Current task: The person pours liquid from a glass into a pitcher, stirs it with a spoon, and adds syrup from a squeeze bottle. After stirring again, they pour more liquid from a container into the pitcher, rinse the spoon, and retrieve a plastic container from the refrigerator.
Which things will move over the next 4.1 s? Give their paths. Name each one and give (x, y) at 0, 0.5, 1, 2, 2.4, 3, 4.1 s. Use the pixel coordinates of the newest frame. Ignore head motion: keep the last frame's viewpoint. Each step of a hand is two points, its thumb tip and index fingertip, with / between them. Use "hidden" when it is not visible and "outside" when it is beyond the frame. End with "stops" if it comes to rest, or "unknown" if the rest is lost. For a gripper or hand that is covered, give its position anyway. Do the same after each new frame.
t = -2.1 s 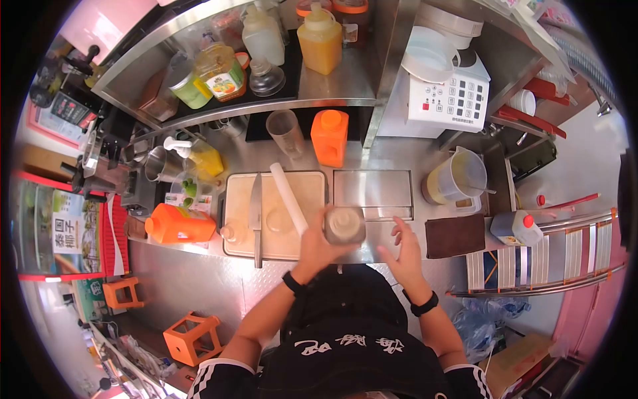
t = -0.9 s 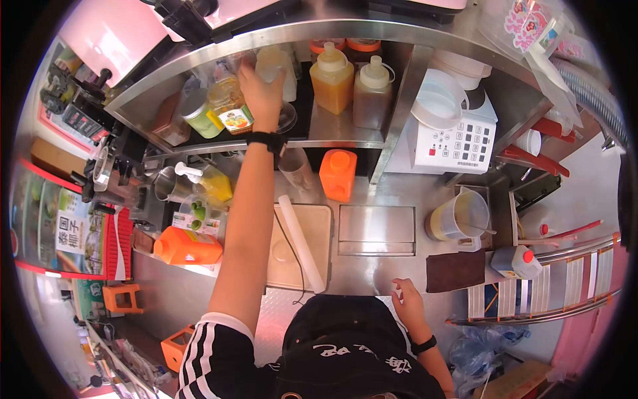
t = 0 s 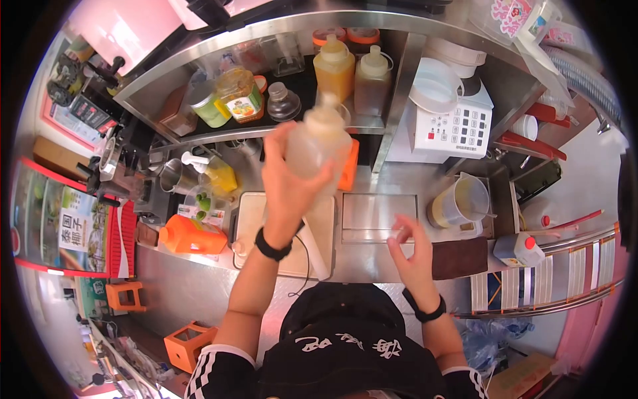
translucent square squeeze bottle: (316, 155) (354, 254) (347, 291) (323, 266) (323, 276) (296, 269) (277, 268)
translucent nozzle cap: (325, 120) (368, 236) (367, 268) (336, 237) (334, 235) (299, 213) (321, 218)
left hand: (332, 160)/(292, 125) (360, 270)/(343, 237) (352, 302)/(325, 249) (336, 275)/(295, 229) (327, 276)/(297, 230) (289, 284)/(262, 232) (291, 290)/(250, 268)
right hand: (389, 241)/(397, 216) (349, 241)/(376, 227) (362, 283)/(360, 251) (314, 197)/(322, 198) (337, 246)/(306, 215) (313, 232)/(279, 185) (320, 233)/(322, 204)

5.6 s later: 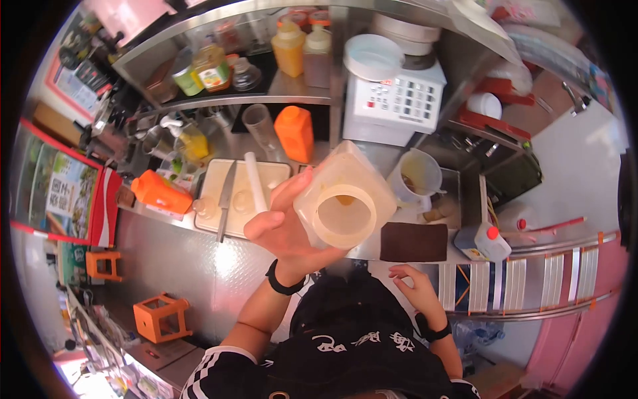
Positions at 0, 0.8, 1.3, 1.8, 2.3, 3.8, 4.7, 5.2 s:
translucent square squeeze bottle: (345, 199) (330, 234) (312, 233) stops
clear plastic measuring pitcher: (416, 178) (416, 178) (399, 196) (379, 238) (361, 239) (346, 238) (333, 238) (331, 240)
long metal bar spoon: hidden hidden hidden (373, 266) (368, 262) (357, 234) (321, 223) (314, 227)
left hand: (359, 232)/(283, 212) (345, 244)/(320, 234) (312, 252)/(285, 241) (375, 279)/(342, 223) (370, 274)/(337, 227) (359, 268)/(323, 233) (356, 257)/(325, 235) (354, 257)/(328, 236)
right hand: (396, 281)/(392, 270) (424, 189)/(414, 198) (431, 185)/(424, 204) (424, 226)/(422, 243) (373, 264)/(378, 231) (367, 213)/(367, 224) (314, 219)/(324, 220) (307, 224)/(315, 222)

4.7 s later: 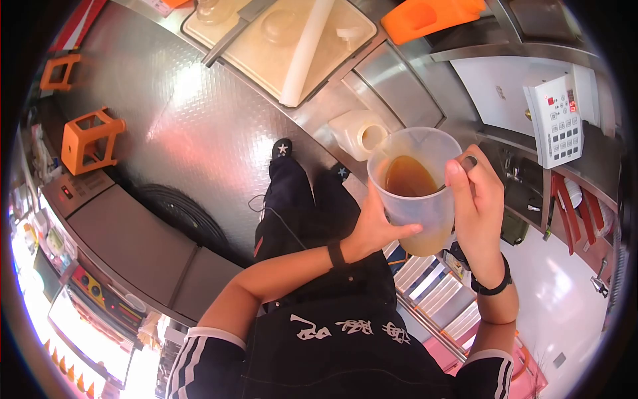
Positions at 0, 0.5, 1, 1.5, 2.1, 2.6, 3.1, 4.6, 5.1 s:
clear plastic measuring pitcher: (418, 188) (414, 189) (415, 190) (417, 191) (419, 194) (419, 192) (417, 188) (407, 176) (404, 171)
long metal bar spoon: (452, 178) (442, 176) (444, 175) (447, 176) (447, 169) (441, 159) (429, 149) (359, 111) (358, 93)
left hand: (421, 229)/(389, 159) (423, 230)/(390, 163) (427, 232)/(391, 162) (430, 238)/(397, 168) (432, 240)/(401, 172) (432, 236)/(404, 172) (431, 232)/(408, 171) (433, 210)/(416, 162) (427, 211)/(418, 156)
right hand: (451, 165)/(455, 174) (437, 163)/(444, 167) (437, 166)/(446, 169) (435, 171)/(456, 182) (431, 171)/(452, 176) (426, 163)/(445, 165) (416, 154)/(435, 159) (358, 124)/(387, 119) (351, 110)/(386, 110)

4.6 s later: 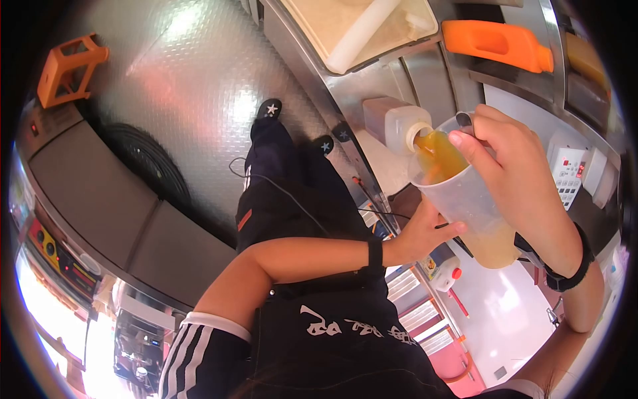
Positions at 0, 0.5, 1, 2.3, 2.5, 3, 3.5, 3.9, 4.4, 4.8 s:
clear plastic measuring pitcher: (466, 195) (466, 190) (464, 188) (466, 191) (467, 192) (462, 189) (454, 184) (462, 193) (458, 186) (460, 189)
long metal bar spoon: (465, 125) (468, 107) (481, 116) (495, 124) (483, 118) (498, 99) (459, 161) (477, 162) (478, 166) (486, 155)
left hand: (464, 226)/(454, 175) (466, 229)/(458, 170) (462, 229)/(446, 163) (463, 229)/(450, 169) (463, 232)/(454, 172) (458, 232)/(443, 165) (455, 238)/(449, 167) (450, 242)/(442, 166) (451, 241)/(446, 170) (451, 244)/(447, 179)
right hand: (461, 138)/(487, 145) (458, 120)/(485, 135) (469, 116)/(491, 137) unknown

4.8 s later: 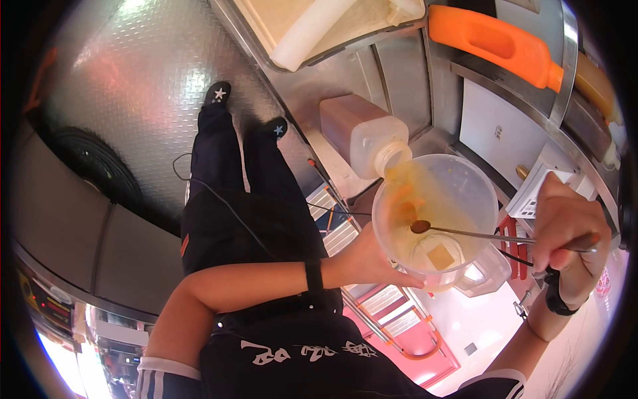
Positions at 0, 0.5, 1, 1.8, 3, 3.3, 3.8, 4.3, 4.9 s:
clear plastic measuring pitcher: (436, 221) (442, 214) (445, 217) (447, 215) (391, 213) (400, 225) (422, 214) (456, 191) (456, 191)
long metal bar spoon: (488, 236) (500, 210) (502, 187) (515, 169) (522, 249) (515, 317) (464, 267) (471, 228) (471, 228)
left hand: (421, 284)/(421, 206) (429, 281)/(426, 201) (433, 280)/(429, 200) (439, 274)/(427, 198) (391, 281)/(396, 194) (404, 287)/(439, 225) (429, 248)/(468, 226) (360, 243)/(378, 202) (374, 162)/(396, 112)

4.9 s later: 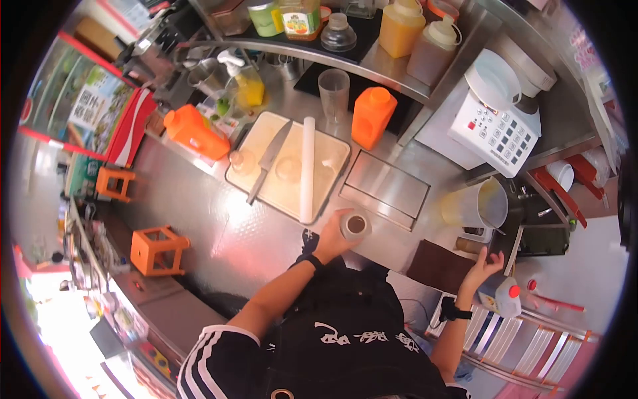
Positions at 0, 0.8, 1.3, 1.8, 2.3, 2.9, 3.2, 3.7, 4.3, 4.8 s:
translucent square squeeze bottle: (354, 226) (267, 182) (286, 198) (295, 222) (334, 244) (317, 253) (276, 217) (242, 170) (247, 163) (275, 169)
translucent nozzle cap: (330, 165) (308, 158) (299, 181) (284, 218) (334, 257) (313, 261) (274, 211) (227, 157) (231, 147) (266, 148)
left hand: (361, 238)/(350, 210) (268, 191)/(257, 159) (288, 207)/(286, 170) (300, 237)/(300, 191) (333, 269)/(326, 223) (330, 285)/(315, 234) (278, 241)/(270, 191) (237, 182)/(235, 141) (236, 180)/(246, 139) (275, 190)/(275, 145)
right hand: (486, 248)/(500, 252) (298, 163)/(314, 142) (287, 204)/(270, 182) (289, 244)/(274, 192) (319, 271)/(365, 206) (324, 281)/(348, 220) (285, 243)/(313, 176) (222, 185)/(238, 130) (223, 167)/(253, 120) (249, 181)/(281, 122)

